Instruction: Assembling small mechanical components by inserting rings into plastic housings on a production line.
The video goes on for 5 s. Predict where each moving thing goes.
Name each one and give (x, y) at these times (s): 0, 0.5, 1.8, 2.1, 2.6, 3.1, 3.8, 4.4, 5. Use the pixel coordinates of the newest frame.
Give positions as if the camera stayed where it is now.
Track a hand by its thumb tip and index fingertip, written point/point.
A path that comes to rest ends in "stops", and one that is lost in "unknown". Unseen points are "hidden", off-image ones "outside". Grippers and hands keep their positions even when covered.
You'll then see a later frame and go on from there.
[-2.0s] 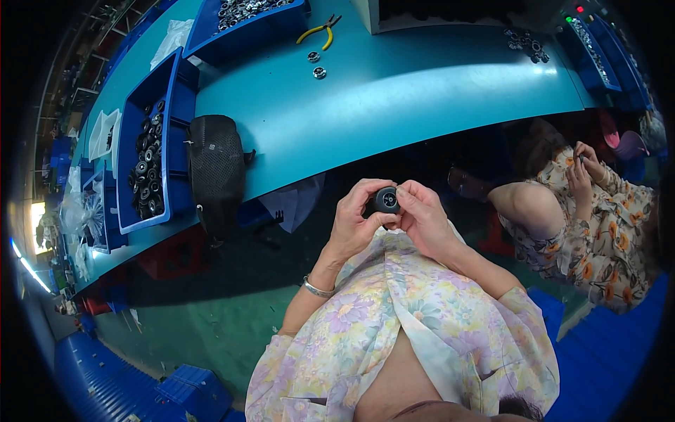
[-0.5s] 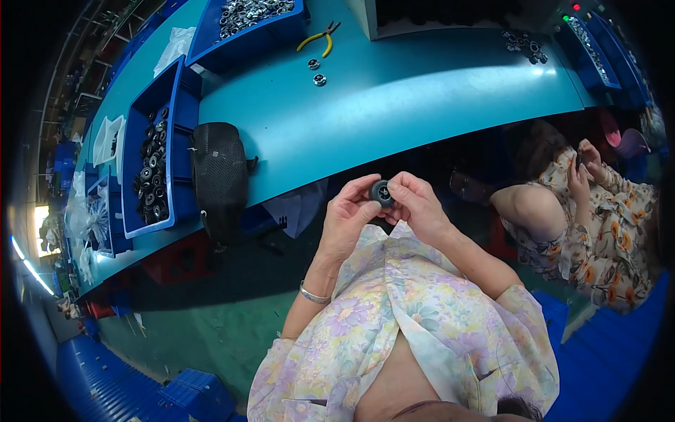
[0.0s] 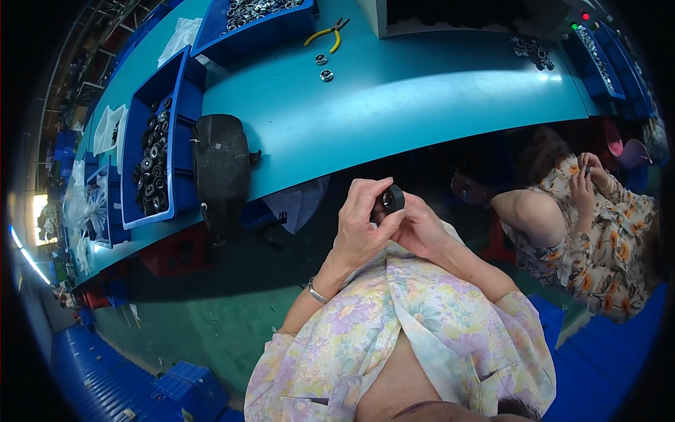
black rubber wheel with chrome hub: (390, 199) (391, 205) (383, 198) (392, 204) (367, 190) hidden hidden hidden hidden
left hand: (400, 212)/(390, 179) (400, 221)/(390, 185) (365, 201)/(388, 187) (373, 203)/(392, 197) (354, 195)/(367, 176) (191, 175)/(172, 164) (342, 150)/(340, 132) (381, 129)/(379, 110) (379, 142)/(380, 126)
right hand: (398, 191)/(380, 199) (412, 190)/(395, 197) (378, 221)/(388, 182) (385, 217)/(395, 190) (397, 216)/(401, 172) (406, 204)/(403, 179) (433, 149)/(435, 142) (329, 220)/(295, 189) (370, 185)/(360, 148)

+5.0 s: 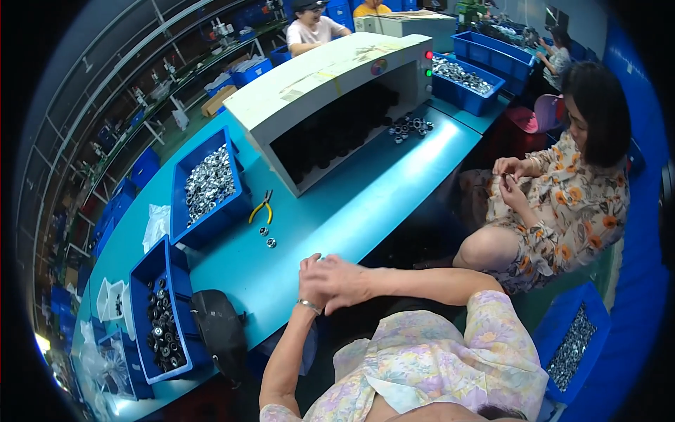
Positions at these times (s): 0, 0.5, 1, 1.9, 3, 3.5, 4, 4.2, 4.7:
black rubber tire ring: hidden hidden hidden hidden hidden (332, 243) (332, 272) (338, 279) (337, 282)
left hand: (331, 275)/(326, 263) (290, 280)/(273, 267) (298, 265)/(282, 253) unknown
right hand: (331, 308)/(310, 285) (375, 197)/(384, 193) (363, 181)/(366, 177) (309, 141)/(304, 133) (324, 144)/(323, 140) (337, 239)/(337, 232) (341, 269)/(333, 263) (343, 274)/(334, 270) (345, 278)/(343, 275)

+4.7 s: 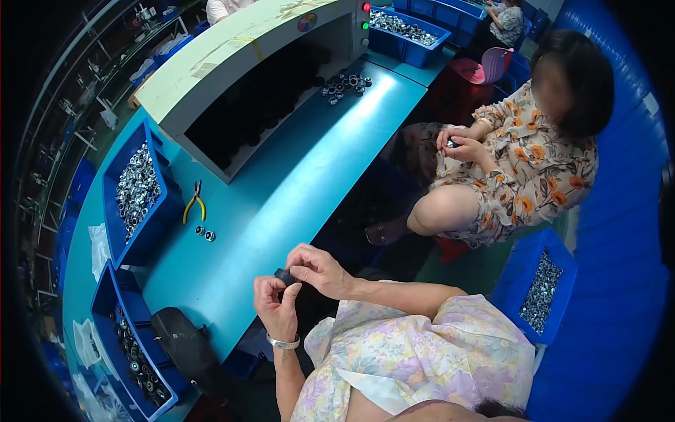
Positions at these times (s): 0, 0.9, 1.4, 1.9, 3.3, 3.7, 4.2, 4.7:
black rubber tire ring: (286, 277) (288, 285) (291, 289) (293, 290) (253, 297) (282, 282) (292, 272) (298, 291)
chrome wheel hub: (210, 235) (210, 235) (210, 235) (210, 235) (254, 237) (296, 252) (310, 258) (308, 291)
left hand: (297, 284)/(285, 290) (302, 294)/(290, 295) (301, 297)/(280, 284) (299, 301)/(282, 285) (257, 302)/(248, 290) (281, 288)/(273, 271) (294, 283)/(280, 263) (308, 301)/(294, 280)
right hand: (293, 272)/(291, 269) (298, 280)/(297, 283) (297, 284)/(296, 280) (296, 286)/(293, 287) (253, 245)/(250, 243) (301, 254)/(292, 245) (321, 262)/(310, 245) (317, 298)/(307, 282)

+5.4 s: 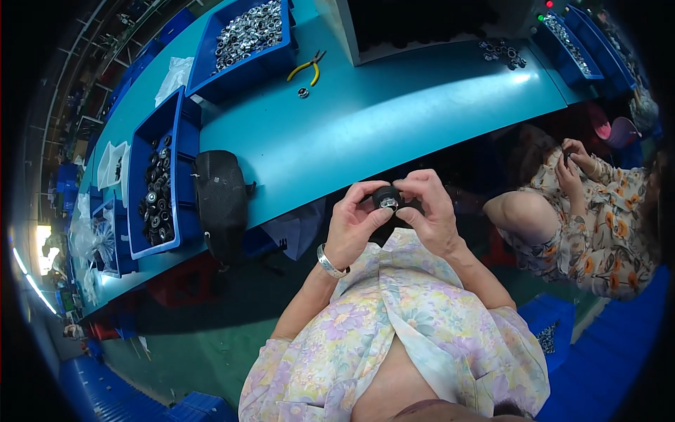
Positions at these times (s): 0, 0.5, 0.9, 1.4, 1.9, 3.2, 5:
black rubber tire ring: (386, 196) (385, 208) (381, 206) (378, 205) (373, 203) (373, 216) (377, 204)
chrome wheel hub: (388, 203) (382, 214) (376, 208) (372, 206) (369, 204) (370, 214) hidden
left hand: (392, 212)/(388, 186) (384, 221)/(384, 198) (379, 215)/(379, 199) (373, 212)/(374, 199) (369, 207)/(368, 195) (362, 209)/(365, 195) (370, 217)/(367, 189)
right hand: (394, 214)/(398, 190) (391, 215)/(395, 201) (384, 208)/(386, 202) (381, 205)/(382, 202) (378, 207)/(380, 201) (369, 231)/(374, 204) (379, 219)/(373, 191)

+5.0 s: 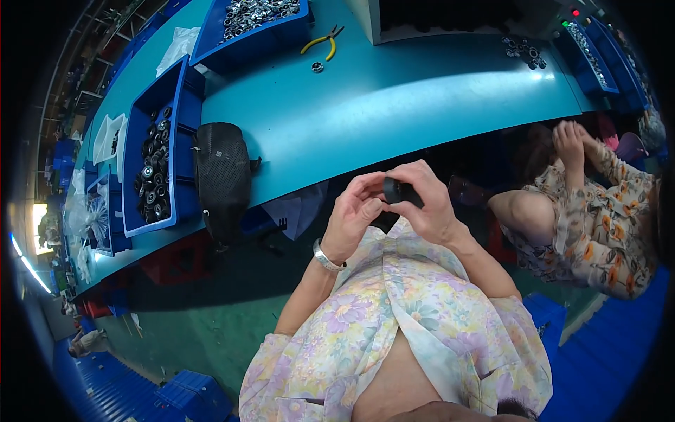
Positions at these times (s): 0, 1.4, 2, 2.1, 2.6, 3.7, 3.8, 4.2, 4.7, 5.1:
black rubber tire ring: hidden hidden hidden hidden hidden hidden hidden (392, 79) (382, 145) (378, 155)
left hand: (385, 204)/(382, 173) (181, 183)/(164, 171) (363, 147)/(360, 133) (363, 147)/(360, 134) (361, 155)/(357, 139) (360, 152)/(356, 139) (360, 150)/(356, 138) (365, 122)/(364, 113) (385, 157)/(380, 153) (384, 169)/(370, 165)
right hand: (394, 206)/(391, 177) (393, 201)/(389, 177) (428, 77)/(426, 74) (432, 49)/(428, 46) outside outside outside (401, 79)/(392, 71) (387, 142)/(372, 135) (379, 150)/(371, 151)

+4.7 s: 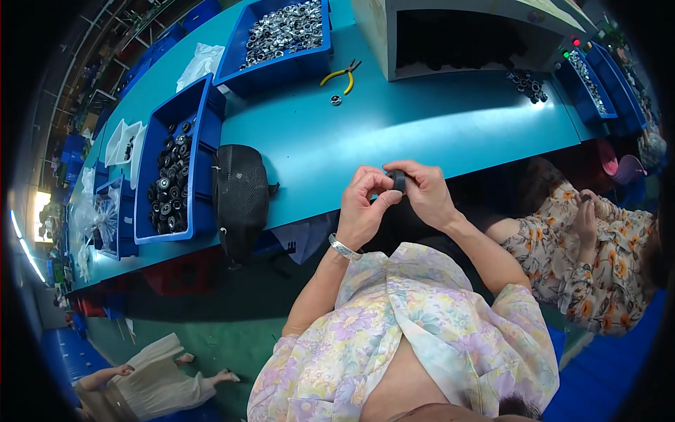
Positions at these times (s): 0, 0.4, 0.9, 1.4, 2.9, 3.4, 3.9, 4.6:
black rubber tire ring: (395, 180) (392, 189) (386, 188) (360, 193) (386, 202) (388, 208) (374, 192) (375, 196)
chrome wheel hub: (335, 100) (335, 100) (335, 100) (335, 100) (391, 207) (389, 212) (375, 194) (375, 197)
left hand: (398, 192)/(394, 188) (397, 203)/(385, 198) (389, 204)/(381, 197) (364, 201)/(360, 206) (390, 214)/(383, 191) (386, 216)/(384, 197) (370, 194)/(368, 184) (372, 199)/(370, 192)
right hand: (400, 177)/(386, 171) (393, 185)/(385, 186) (394, 195)/(393, 196) (374, 181)/(372, 178) (392, 217)/(394, 199) (391, 215)/(389, 202) (384, 196)/(384, 186) (386, 205)/(384, 191)

